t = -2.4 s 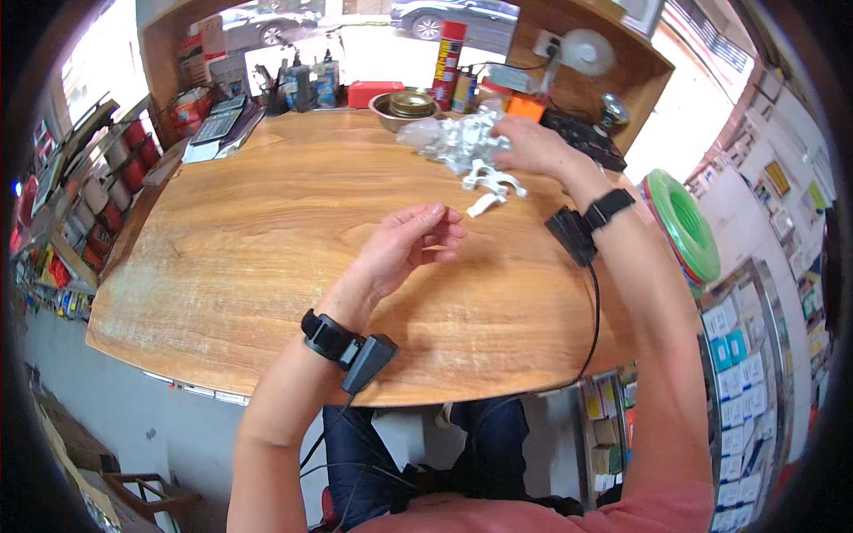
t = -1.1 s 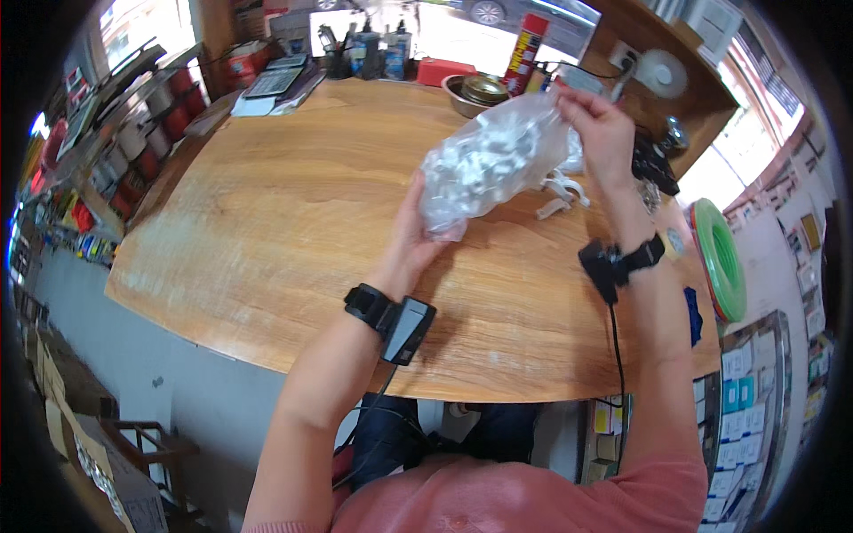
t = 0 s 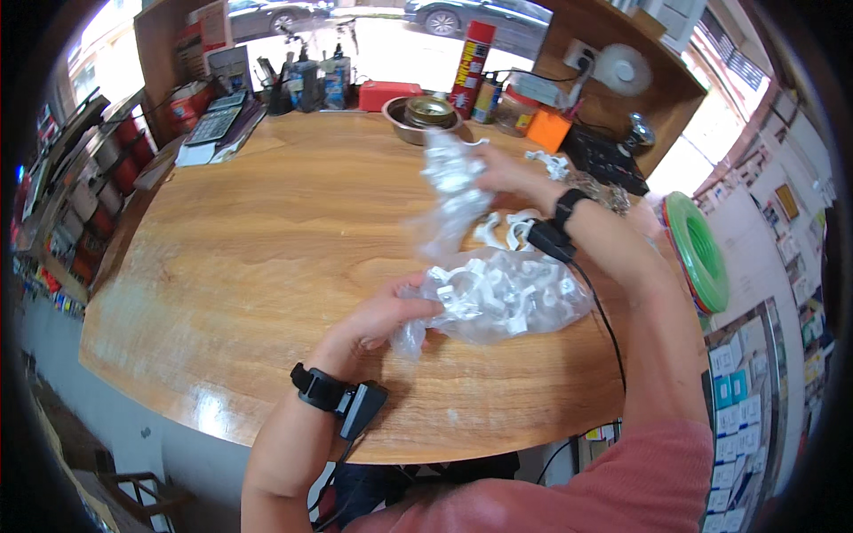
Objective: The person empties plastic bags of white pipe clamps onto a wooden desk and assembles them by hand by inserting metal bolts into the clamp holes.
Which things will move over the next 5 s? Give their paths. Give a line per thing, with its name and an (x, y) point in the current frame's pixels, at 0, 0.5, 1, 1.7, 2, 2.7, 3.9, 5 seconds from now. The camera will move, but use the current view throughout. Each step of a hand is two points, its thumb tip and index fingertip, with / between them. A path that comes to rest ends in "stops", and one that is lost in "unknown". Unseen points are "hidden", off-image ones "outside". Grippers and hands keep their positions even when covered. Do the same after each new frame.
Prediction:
large clear plastic bag: (498, 296) (502, 302) (506, 334) (506, 338) (506, 340) (505, 339) (541, 294) (546, 271)
smaller clear plastic bag: (449, 189) (343, 242) stops
small bunch of white clamp halves: (507, 231) (507, 231) (512, 243) (433, 245) stops
white pipe clamp with bolt: (553, 165) (553, 165) (553, 165) (557, 176) (559, 180) (455, 201) stops
white clamp half: (536, 156) (536, 156) (536, 156) (536, 156) (536, 156) (487, 160) (504, 167) (504, 167)
left hand: (441, 309)/(448, 295) (439, 299)/(442, 288) (434, 344)/(433, 338) (435, 350)/(434, 341) (439, 356)/(447, 341) (443, 352)/(449, 337) (470, 330)/(468, 332) (486, 295)/(482, 288)
right hand: (469, 188)/(467, 159) (524, 176)/(517, 157) (565, 264)/(554, 222) (525, 174)/(527, 143) (548, 166)/(560, 152) (475, 178)/(469, 158) (578, 271)/(582, 270) (526, 299)/(521, 285)

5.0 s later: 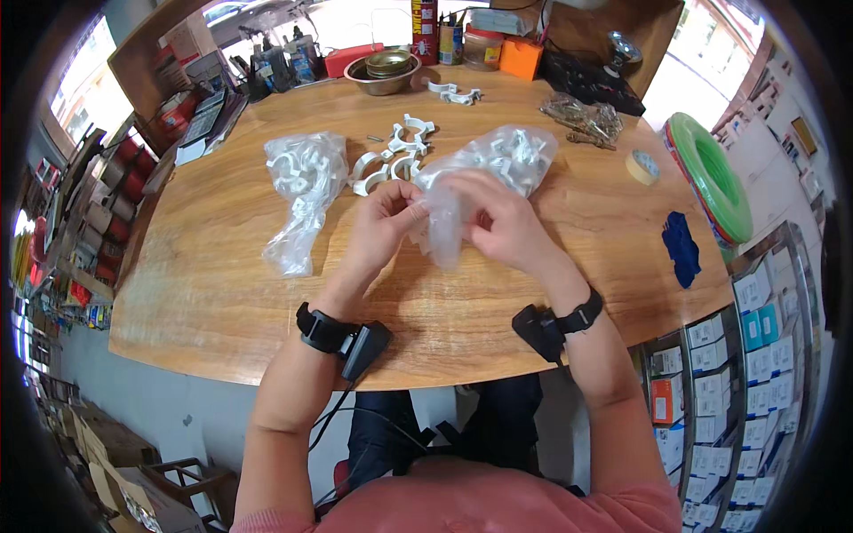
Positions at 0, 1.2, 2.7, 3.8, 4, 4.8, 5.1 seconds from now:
large clear plastic bag: (488, 173) (486, 185) (530, 171) (541, 186) (538, 186) (491, 208) (490, 206)
left hand: (429, 206)/(425, 200) (443, 211)/(434, 205) (526, 228)/(504, 237) (510, 208)/(505, 198) (493, 188)/(495, 184) (418, 216)/(419, 171) (438, 248)/(428, 193)

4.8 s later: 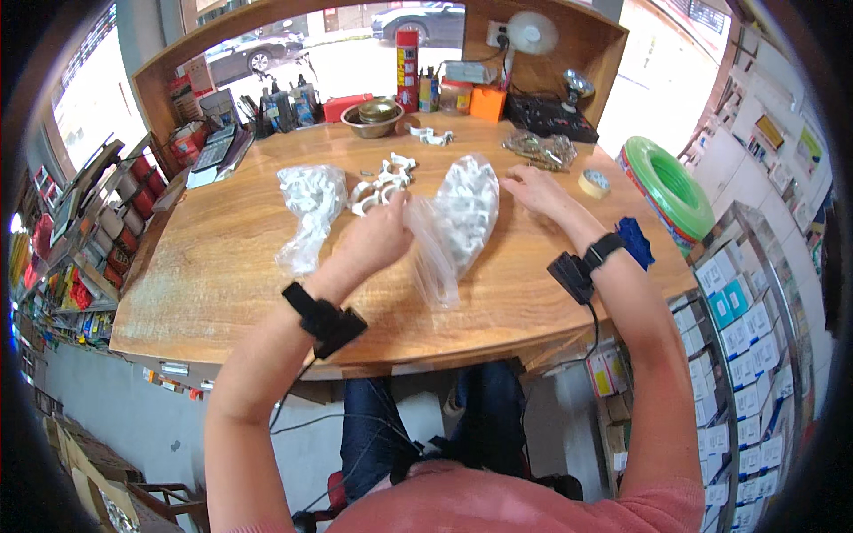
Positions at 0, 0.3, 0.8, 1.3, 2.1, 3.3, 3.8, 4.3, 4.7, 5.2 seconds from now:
large clear plastic bag: (458, 220) (460, 224) (465, 170) (440, 161) (449, 126) (528, 133) (574, 133) (591, 116) (554, 157) (646, 222)
pile of white clamps with bolts: hidden hidden hidden hidden (448, 166) (484, 199) (493, 223) (504, 229) stops
left hand: (403, 227)/(403, 194) (419, 252)/(410, 212) (445, 247)/(433, 215) (464, 218)/(421, 184) (454, 208)/(421, 174) (474, 231)/(439, 178) (491, 244)/(470, 188) (497, 261)/(496, 208) (481, 148)/(494, 148) (582, 198)/(583, 184)
right hand: (502, 179)/(510, 178) (465, 165)/(469, 176) (496, 96)/(494, 97) (435, 122)/(436, 117) (449, 37)/(459, 31) (565, 33)/(568, 35) (599, 12)/(603, 15) (697, 58)/(697, 53) (623, 234)/(635, 217) (683, 306)/(686, 286)

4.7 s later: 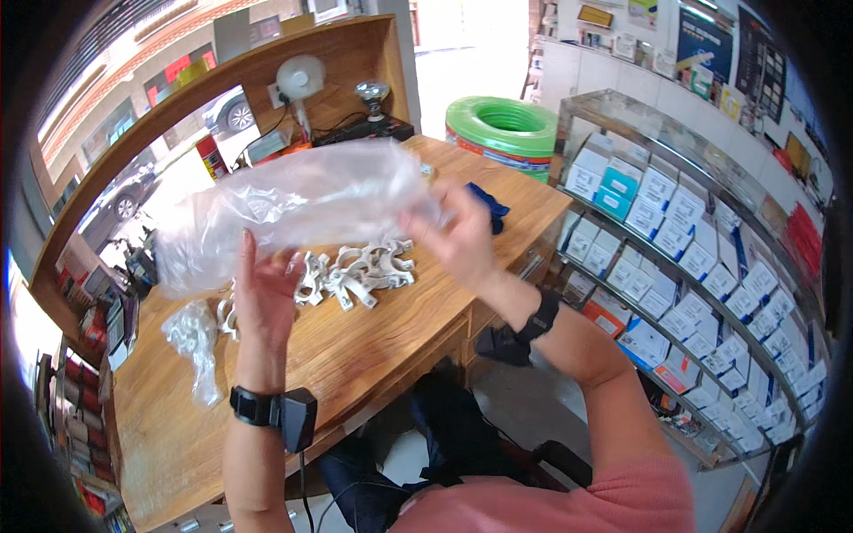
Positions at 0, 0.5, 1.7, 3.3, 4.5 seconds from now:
large clear plastic bag: (296, 211) (403, 209) (773, 198) hidden hidden
smaller clear plastic bag: (195, 342) (195, 342) (195, 342) (206, 333) (261, 361)
left hand: (249, 239)/(267, 226) (311, 241)/(326, 218) (166, 340)/(179, 329) (185, 347)/(191, 349) (235, 386)/(242, 357)
right hand: (404, 229)/(414, 202) (515, 252)/(508, 231) (799, 177)/(804, 176) (210, 336)/(214, 337) (315, 348)/(325, 358)

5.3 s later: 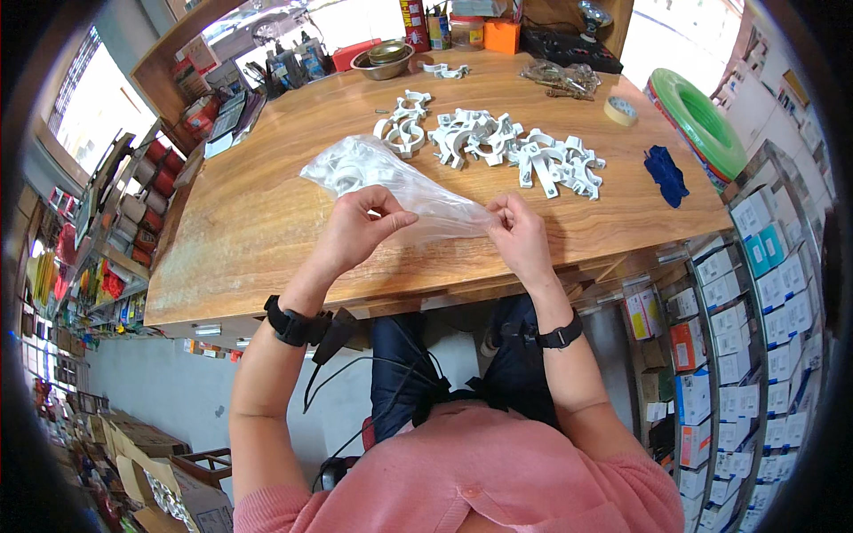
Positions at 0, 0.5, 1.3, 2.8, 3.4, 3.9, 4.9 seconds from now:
smaller clear plastic bag: (389, 187) (377, 179) (385, 186) (360, 155) (323, 143) (321, 79) (327, 74)
pile of white clamp halves: hidden hidden hidden hidden hidden (336, 126) (343, 146)
left hand: (410, 221)/(398, 223) (427, 213)/(408, 218) (363, 141)/(350, 150) (317, 96)/(320, 103) (285, 76)/(288, 73) (290, 137)/(313, 137) (302, 136)/(331, 130)
right hand: (483, 221)/(490, 212) (465, 230)/(474, 210) (434, 231)/(433, 229) (404, 193)/(378, 176) (303, 76)/(309, 79) (296, 13)/(313, 11) outside

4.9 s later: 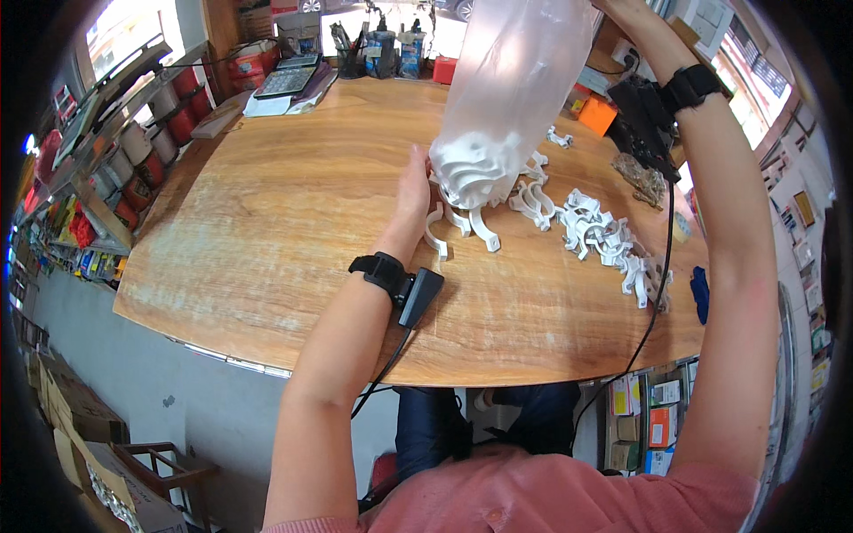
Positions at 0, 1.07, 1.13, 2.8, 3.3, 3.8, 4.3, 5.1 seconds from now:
smaller clear plastic bag: (507, 100) (654, 134) (692, 151) hidden hidden hidden hidden hidden
pile of white clamps with bolts: (613, 243) (613, 243) (613, 243) (613, 243) (613, 243) (613, 243) (609, 238) (613, 224)
pile of white clamp halves: (469, 184) (479, 204) (493, 202) (476, 200) (476, 200) (476, 200) (476, 200) (461, 192)
left hand: (417, 148)/(446, 154) (428, 167)/(440, 172) (423, 167)/(440, 173) (425, 127)/(439, 123) (502, 275)/(504, 268) (600, 178)/(601, 171) (572, 240)/(569, 239) (518, 205)/(495, 170)
right hand: outside (758, 164)/(754, 173) (769, 199)/(765, 203) unknown

